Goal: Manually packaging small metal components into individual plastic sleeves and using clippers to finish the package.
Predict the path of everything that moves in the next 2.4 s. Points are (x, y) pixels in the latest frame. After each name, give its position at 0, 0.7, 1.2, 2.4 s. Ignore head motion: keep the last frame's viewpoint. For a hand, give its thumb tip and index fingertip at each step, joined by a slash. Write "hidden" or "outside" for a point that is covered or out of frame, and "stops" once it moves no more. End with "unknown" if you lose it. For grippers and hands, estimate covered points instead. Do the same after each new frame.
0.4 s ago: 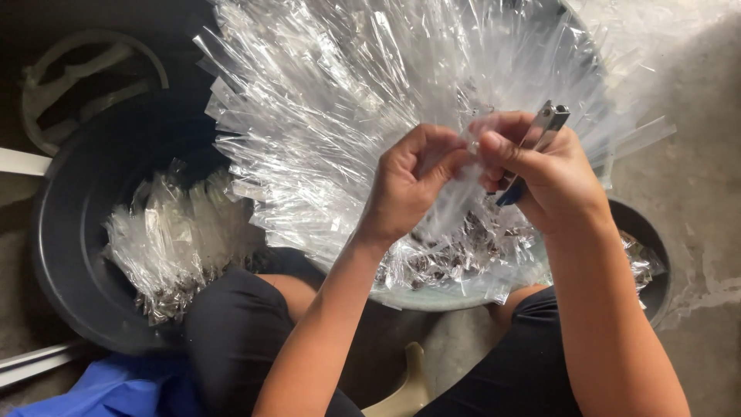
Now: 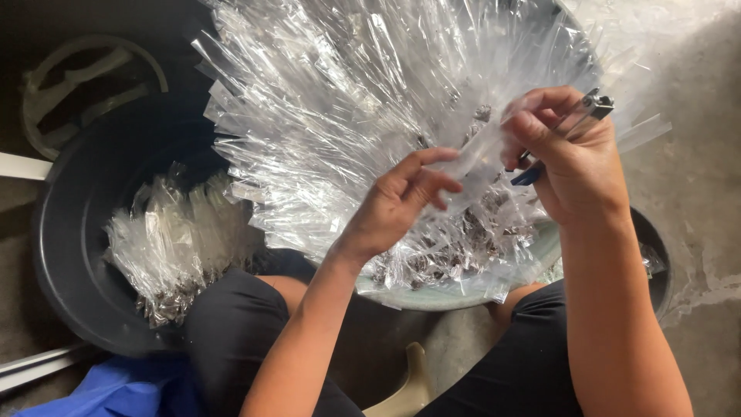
metal stapler-like clippers with blue tip: (564, 137) (594, 135) (625, 144) (513, 133)
clear plastic sleeve: (484, 151) (505, 179) (540, 128) (459, 153)
left hand: (439, 186)/(455, 158) (499, 238)/(502, 234) (441, 115)/(438, 111) (457, 173)/(455, 189)
right hand: (513, 121)/(521, 118) (530, 131)/(537, 128) (551, 127)/(562, 121) (524, 92)/(465, 113)

